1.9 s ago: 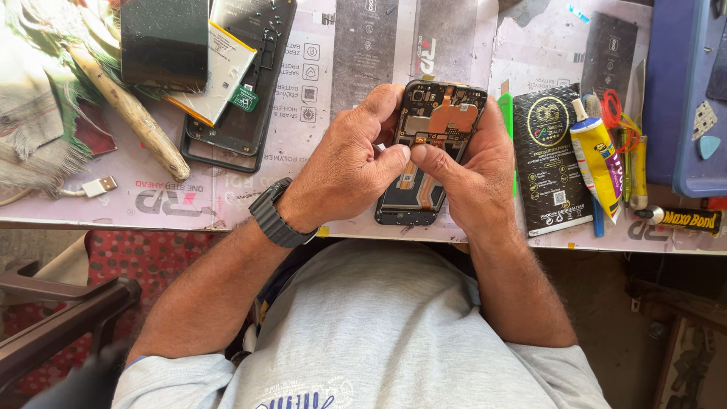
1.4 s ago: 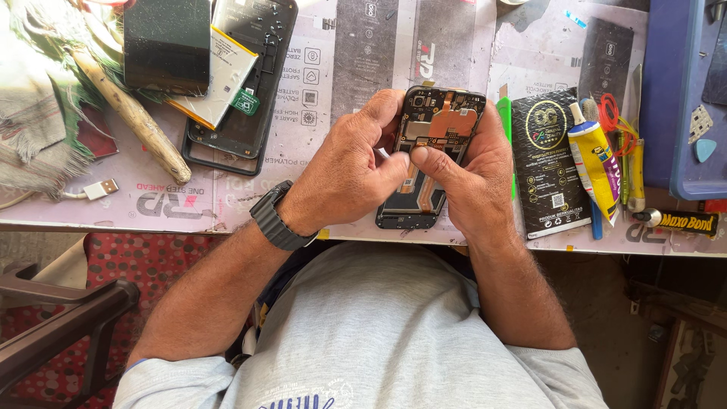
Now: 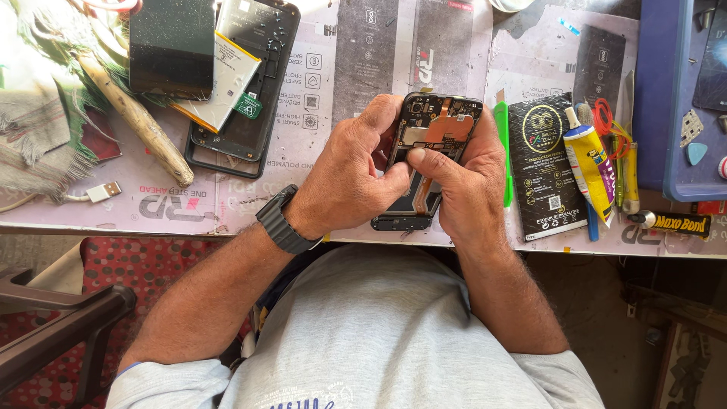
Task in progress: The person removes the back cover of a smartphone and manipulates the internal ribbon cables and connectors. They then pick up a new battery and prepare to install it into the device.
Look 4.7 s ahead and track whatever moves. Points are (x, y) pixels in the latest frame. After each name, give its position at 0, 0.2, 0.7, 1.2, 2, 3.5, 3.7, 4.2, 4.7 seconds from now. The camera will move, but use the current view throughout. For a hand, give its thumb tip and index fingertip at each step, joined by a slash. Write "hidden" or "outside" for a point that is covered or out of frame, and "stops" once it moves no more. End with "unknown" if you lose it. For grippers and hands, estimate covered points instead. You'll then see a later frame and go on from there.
opened black smartphone: (423, 161) (422, 161) (420, 159) (419, 159) (416, 158) (416, 156) (418, 157) (417, 158) (406, 148)
left hand: (403, 164)/(414, 113) (404, 160)/(414, 115) (401, 159)/(409, 113) (402, 157)/(410, 115) (398, 158)/(406, 108) (394, 154)/(409, 107) (392, 156)/(405, 107) (393, 155)/(405, 112) (382, 146)/(395, 104)
right hand: (415, 154)/(438, 111) (413, 152)/(437, 110) (413, 150)/(436, 110) (415, 149)/(432, 111) (419, 152)/(431, 105) (412, 145)/(426, 107) (407, 146)/(426, 109) (411, 145)/(429, 104) (380, 239)/(393, 171)

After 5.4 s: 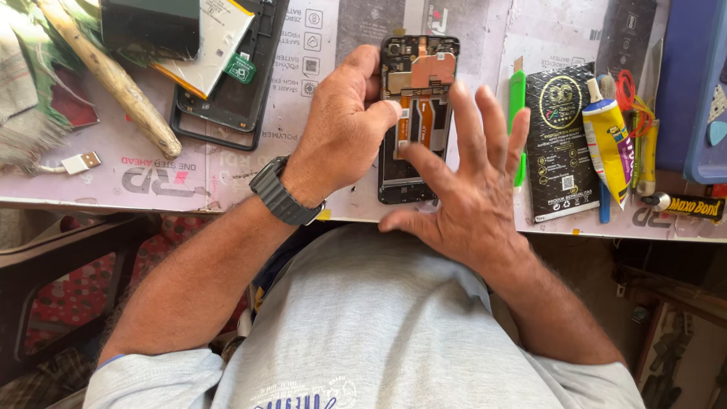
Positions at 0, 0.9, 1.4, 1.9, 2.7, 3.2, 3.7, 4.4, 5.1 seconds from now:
opened black smartphone: (415, 119) (422, 114) (417, 120) (418, 124) (413, 127) (414, 128) (416, 132) stops
left hand: (392, 106)/(402, 76) (393, 111)/(412, 67) (388, 112)/(406, 73) (391, 103)/(405, 79) (398, 104)/(401, 82) (397, 107)/(412, 77) (403, 104)/(410, 84) (404, 104)/(406, 90) (401, 114)/(407, 90)
right hand: (379, 222)/(403, 147) (381, 200)/(410, 112) (381, 198)/(410, 107) (386, 203)/(412, 113) (417, 107)/(420, 95) (426, 93)/(479, 29) (418, 103)/(438, 43) stops

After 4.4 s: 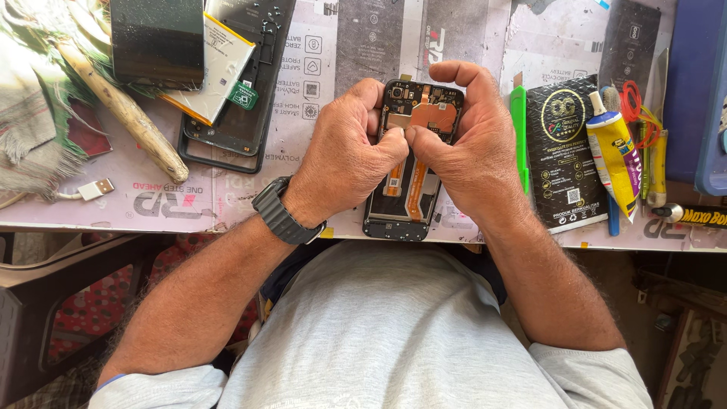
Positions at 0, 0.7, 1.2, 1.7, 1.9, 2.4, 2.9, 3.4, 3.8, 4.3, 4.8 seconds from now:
opened black smartphone: (411, 159) (414, 158) (413, 159) (414, 161) (413, 162) (412, 158) (411, 159) (413, 155) (411, 149) (416, 150) (410, 144)
left hand: (401, 130)/(402, 116) (398, 140)/(403, 117) (400, 138)/(398, 121) (401, 139)/(403, 122) (399, 134)/(403, 119) (400, 135)/(407, 114) (403, 135)/(403, 119) (401, 143)/(408, 106) (401, 144)/(411, 93) (386, 143)/(413, 88) (386, 137)/(408, 92)
right hand: (414, 129)/(434, 71) (417, 133)/(433, 69) (408, 131)/(425, 75) (409, 135)/(426, 75) (421, 136)/(427, 75) (427, 135)/(436, 77) (429, 134)/(438, 76) (419, 163)/(448, 74) (415, 181)/(473, 63) (401, 152)/(469, 48) (392, 163)/(470, 44)

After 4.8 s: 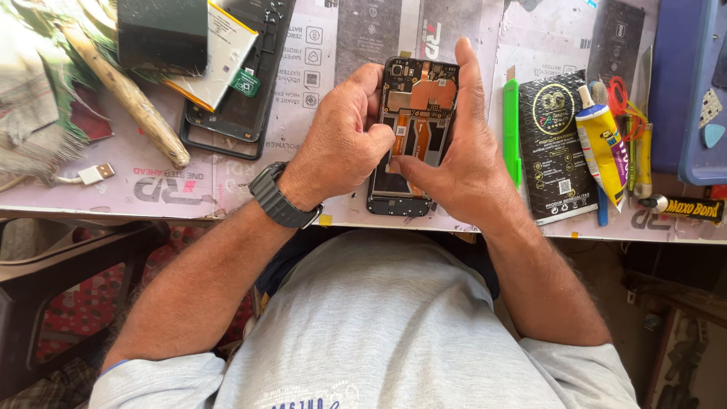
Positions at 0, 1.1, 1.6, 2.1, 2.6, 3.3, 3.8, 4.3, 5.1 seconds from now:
right hand: (392, 156)/(468, 40) (402, 133)/(468, 41) (422, 131)/(444, 83) (426, 152)/(405, 117) (420, 153)/(405, 117) (428, 149)/(423, 118) (442, 153)/(419, 131) (441, 173)/(422, 155) (422, 97)/(459, 41)

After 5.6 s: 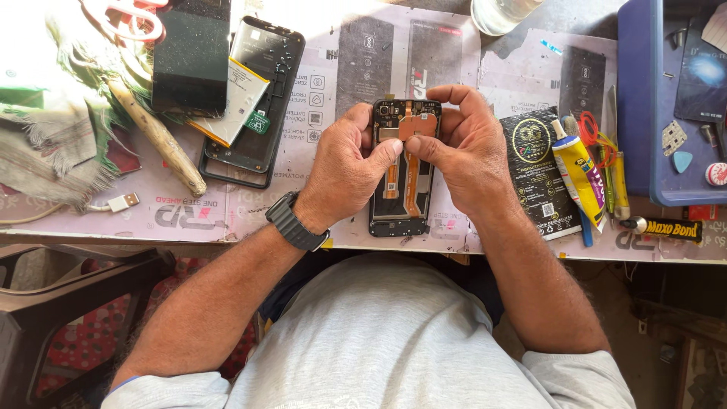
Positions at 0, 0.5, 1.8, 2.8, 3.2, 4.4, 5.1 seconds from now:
opened black smartphone: (403, 167) (400, 166) (399, 169) (406, 164) (423, 163) (403, 157) (432, 174)
left hand: (398, 142)/(390, 131) (391, 145)/(393, 131) (395, 146)/(395, 134) (401, 133)/(404, 103) (415, 169)/(418, 122) (388, 177)/(390, 135) (394, 177)/(392, 149)
right hand: (409, 140)/(429, 93) (406, 141)/(425, 94) (404, 151)/(408, 99) (424, 166)/(445, 75) (443, 159)/(468, 86) (391, 226)/(423, 153) (497, 216)/(418, 185)

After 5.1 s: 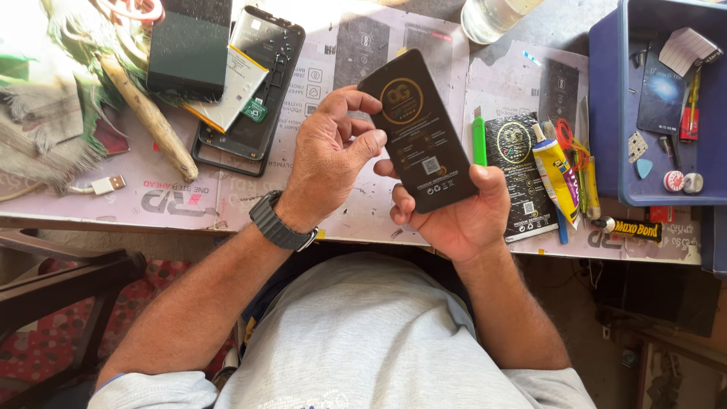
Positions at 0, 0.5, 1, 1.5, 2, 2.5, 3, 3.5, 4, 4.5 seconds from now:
opened black smartphone: (418, 131) (417, 131) (404, 141) (387, 156) (409, 159) (420, 161) (411, 147) (392, 147) (393, 148) (368, 149)
left hand: (381, 136)/(379, 108) (401, 142)/(401, 94) (399, 162)/(393, 102) (376, 157)/(382, 118) (401, 184)/(398, 124) (394, 183)/(406, 142) (396, 164)/(362, 108) (395, 160)/(366, 108) (382, 145)/(362, 111) (349, 126)/(367, 93)
right hand: (481, 165)/(404, 142) (434, 204)/(416, 137) (398, 218)/(409, 142) (407, 172)/(428, 115) (424, 152)/(415, 118) (441, 163)/(444, 134) (425, 156)/(436, 132) (402, 166)/(409, 145) (404, 188)/(395, 139) (370, 203)/(376, 160)

